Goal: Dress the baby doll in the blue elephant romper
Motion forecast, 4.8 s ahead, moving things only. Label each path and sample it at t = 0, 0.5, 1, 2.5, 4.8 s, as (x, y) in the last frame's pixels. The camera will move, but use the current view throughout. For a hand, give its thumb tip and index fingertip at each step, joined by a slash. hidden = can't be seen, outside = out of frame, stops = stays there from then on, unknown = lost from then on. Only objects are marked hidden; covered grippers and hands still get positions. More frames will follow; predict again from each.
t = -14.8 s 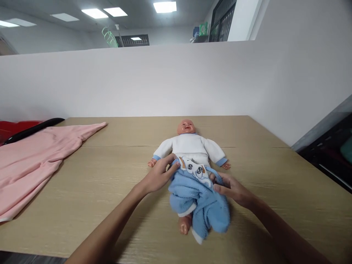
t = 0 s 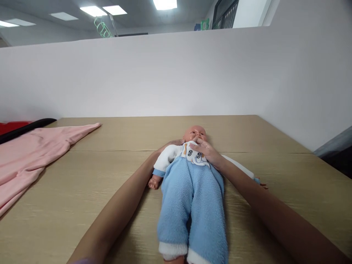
right hand: (190, 145)/(192, 146) (202, 157)/(204, 156) (204, 159)/(207, 160) unknown

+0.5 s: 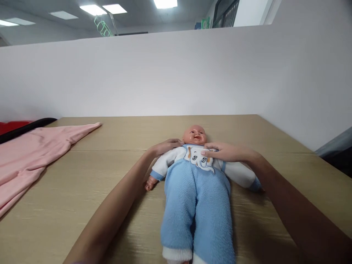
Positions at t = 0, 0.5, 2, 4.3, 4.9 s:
left hand: (186, 145)/(182, 144) (174, 157)/(170, 148) (222, 159)/(220, 154) (202, 149)/(204, 145) (210, 151)/(209, 146)

